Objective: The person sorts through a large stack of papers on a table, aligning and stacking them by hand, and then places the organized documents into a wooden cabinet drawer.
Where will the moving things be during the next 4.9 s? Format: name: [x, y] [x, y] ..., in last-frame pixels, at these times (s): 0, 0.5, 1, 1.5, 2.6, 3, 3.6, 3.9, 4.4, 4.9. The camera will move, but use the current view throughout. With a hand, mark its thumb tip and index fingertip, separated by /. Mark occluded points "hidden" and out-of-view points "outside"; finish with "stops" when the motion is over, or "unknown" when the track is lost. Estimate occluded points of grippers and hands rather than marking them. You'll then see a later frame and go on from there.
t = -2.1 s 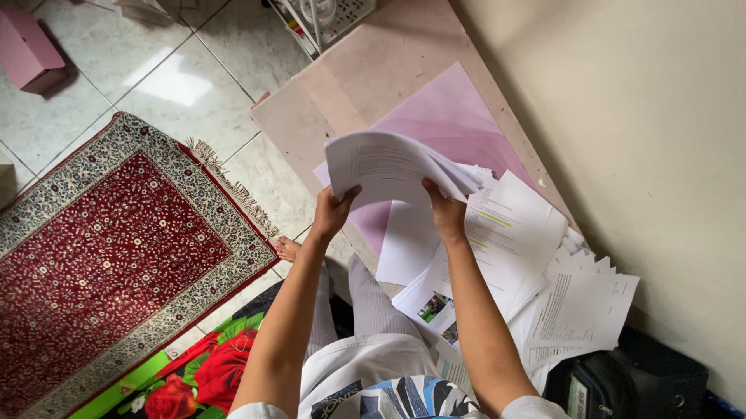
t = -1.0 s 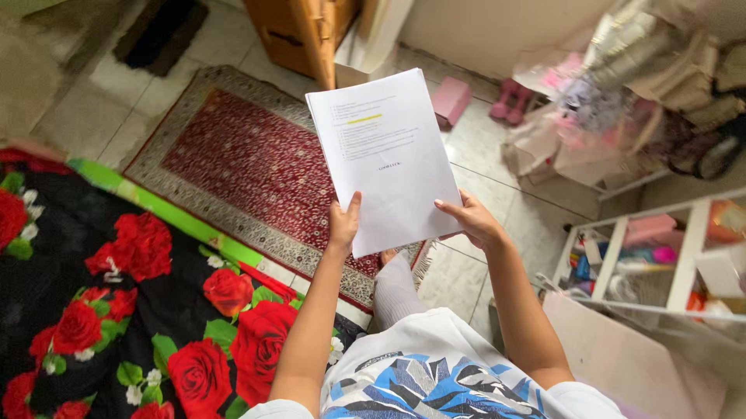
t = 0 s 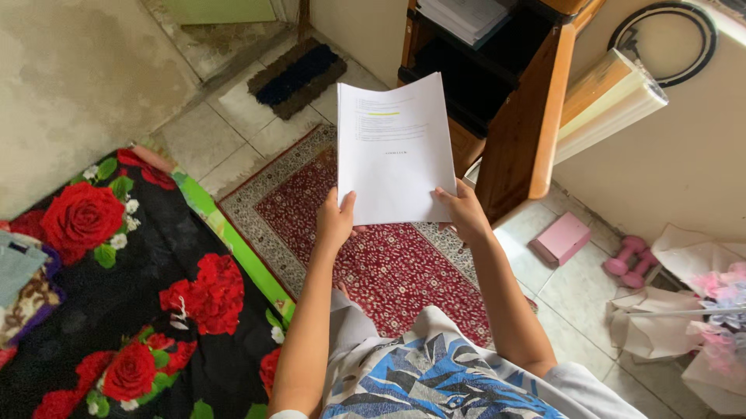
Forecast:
aligned stack of printed papers: [394, 151] outside outside outside outside outside outside hidden hidden hidden
left hand: [353, 194]/[351, 195] [374, 73]/[375, 80] outside/[423, 2] outside outside outside/[431, 4] [429, 144]/[476, 120] [417, 226]/[471, 220] [455, 360]/[514, 383] outside
right hand: [438, 188]/[437, 179] [446, 103]/[444, 105] [476, 42]/[477, 43] outside/[494, 12] outside/[492, 2] [495, 9]/[488, 22] [427, 189]/[443, 211] [383, 280]/[383, 313] [390, 415]/outside outside

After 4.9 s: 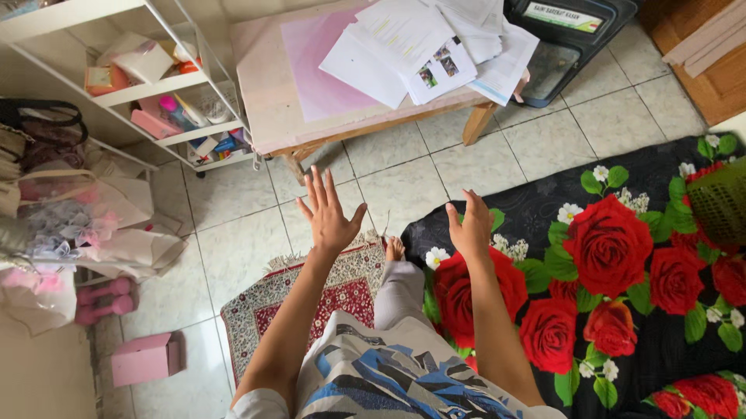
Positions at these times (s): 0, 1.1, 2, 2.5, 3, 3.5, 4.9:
loose bundle of highlighted documents: [408, 33] [408, 33] [421, 39] [420, 29] [383, 56] [335, 101] [328, 94]
thin stack of forms with blank backs: [361, 68] [361, 68] [361, 68] [361, 68] [376, 60] [390, 52] outside
left hand: [365, 206]/[325, 170] [387, 61]/[369, 60] [414, 47]/[394, 28] [405, 36]/[377, 34] [368, 44]/[367, 51] [324, 80]/[318, 91] [316, 76]/[310, 84]
right hand: [449, 206]/[465, 191] [437, 36]/[445, 33] [432, 3]/[447, 3] outside [401, 12]/[399, 10] [397, 24]/[401, 15] outside

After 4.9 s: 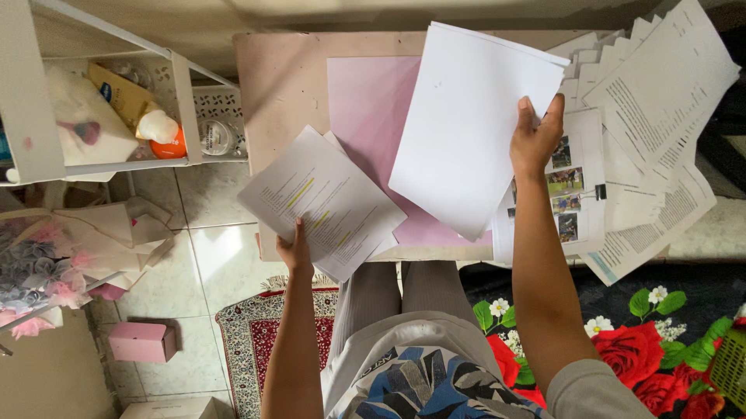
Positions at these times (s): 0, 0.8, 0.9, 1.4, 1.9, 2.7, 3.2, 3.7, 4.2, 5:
loose bundle of highlighted documents: [322, 204] [339, 198] [341, 199] [343, 198] [344, 199] [344, 200] [344, 200] [342, 197] [343, 200] [349, 190]
thin stack of forms with blank backs: [472, 128] [476, 171] stops
sheet with two yellow highlighted blocks: hidden hidden hidden hidden hidden hidden [472, 181] [469, 181] [467, 185] [357, 207]
left hand: [299, 219]/[290, 217] [317, 207]/[309, 203] [318, 207]/[310, 205] [320, 206]/[314, 204] [321, 207]/[315, 205] [322, 206]/[316, 205] [322, 205]/[315, 204] [320, 204]/[314, 202] [320, 205]/[312, 200] [314, 198]/[326, 197]
right hand: [523, 101]/[535, 96] [511, 128]/[531, 102] [509, 129]/[529, 102] [504, 132]/[523, 107] [504, 132]/[525, 107] [506, 133]/[527, 111] [506, 133]/[533, 105] [505, 148]/[538, 137] [512, 187]/[518, 186] [363, 193]/[362, 191]

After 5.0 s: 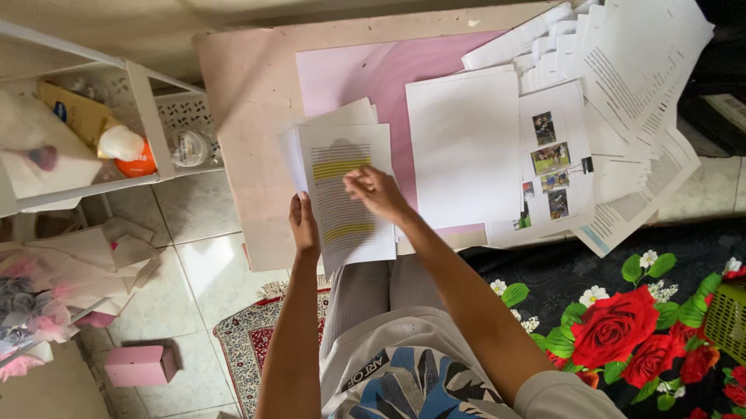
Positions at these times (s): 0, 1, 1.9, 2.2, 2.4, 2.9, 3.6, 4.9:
thin stack of forms with blank backs: [464, 148] [460, 143] [432, 153] [416, 158] [356, 162] [345, 164] [341, 168] [345, 171]
sheet with two yellow highlighted blocks: [346, 196] [349, 179] [338, 172] [339, 175] [328, 182] hidden hidden hidden
left hand: [301, 193]/[314, 191] [330, 194]/[313, 193] [322, 189]/[306, 188] [320, 191]/[303, 190] [314, 193]/[305, 194] [329, 195]/[299, 189] [323, 198]/[304, 187] [328, 200]/[309, 193]
right hand: [350, 180]/[349, 179] [491, 100]/[508, 90] [444, 164]/[447, 152] [438, 148]/[431, 126] [355, 173]/[356, 146] [393, 165]/[416, 142] [426, 155]/[436, 135] [409, 97]/[404, 79]

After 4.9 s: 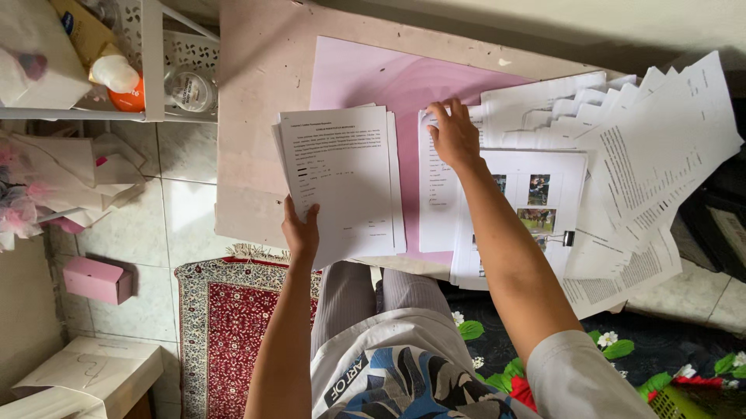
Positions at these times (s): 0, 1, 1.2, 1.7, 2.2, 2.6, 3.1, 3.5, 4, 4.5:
loose bundle of highlighted documents: [340, 184] [328, 182] [320, 184] [338, 181] [339, 182] [341, 179] [342, 182] [342, 184] stops
thin stack of forms with blank backs: [340, 184] [330, 183] [320, 187] hidden hidden hidden hidden hidden hidden hidden
filled-in form sheet: [443, 180] [350, 206] [334, 191] [325, 191] [318, 187] [314, 184] [314, 184] [314, 186] [315, 186] [336, 181]
left hand: [315, 205]/[298, 191] [303, 197]/[303, 192] [291, 194]/[306, 191] [318, 201]/[316, 195] [320, 202]/[318, 195] [319, 200]/[318, 195] [318, 200]/[317, 196] [316, 201]/[316, 197] stops
right hand: [428, 129]/[430, 110] [351, 164]/[359, 157] [318, 142]/[327, 139] [301, 138]/[309, 132] [296, 134]/[304, 127] [290, 132]/[299, 126] [286, 132]/[294, 127] [287, 134]/[295, 129] [366, 125]/[367, 110] [431, 141]/[432, 116]

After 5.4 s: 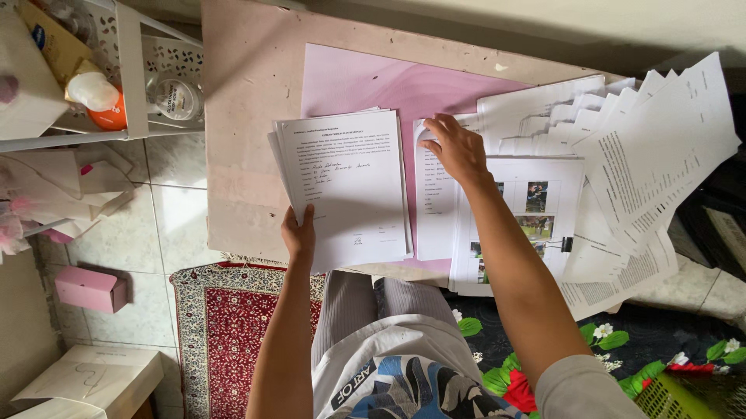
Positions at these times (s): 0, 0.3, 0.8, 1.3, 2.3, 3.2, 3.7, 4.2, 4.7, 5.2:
loose bundle of highlighted documents: [344, 189] [342, 187] [338, 189] [339, 186] [331, 191] [337, 193] [333, 191] [328, 179] [349, 191] [357, 161]
filled-in form sheet: [438, 186] [432, 187] [420, 200] [406, 228] [310, 222] [333, 203] [334, 199] [335, 134] hidden hidden
filled-in form sheet: hidden hidden hidden [423, 182] [423, 182] [430, 195] [434, 204] [350, 216] [348, 195] [350, 173]
left hand: [309, 206]/[308, 207] [309, 206]/[309, 206] [310, 209]/[302, 203] [309, 206]/[306, 202] [314, 215]/[303, 203] [307, 211]/[300, 205] [304, 211]/[297, 207] [279, 207]/[295, 199] [320, 210]/[317, 204] [310, 193]/[303, 182]
right hand: [422, 144]/[429, 122] [424, 139]/[429, 123] [419, 149]/[432, 133] [467, 151]/[462, 155] [278, 145]/[300, 128] [413, 145]/[421, 116] [410, 172]/[412, 165] [287, 156]/[293, 156] [375, 147]/[409, 126] [413, 175]/[417, 163]

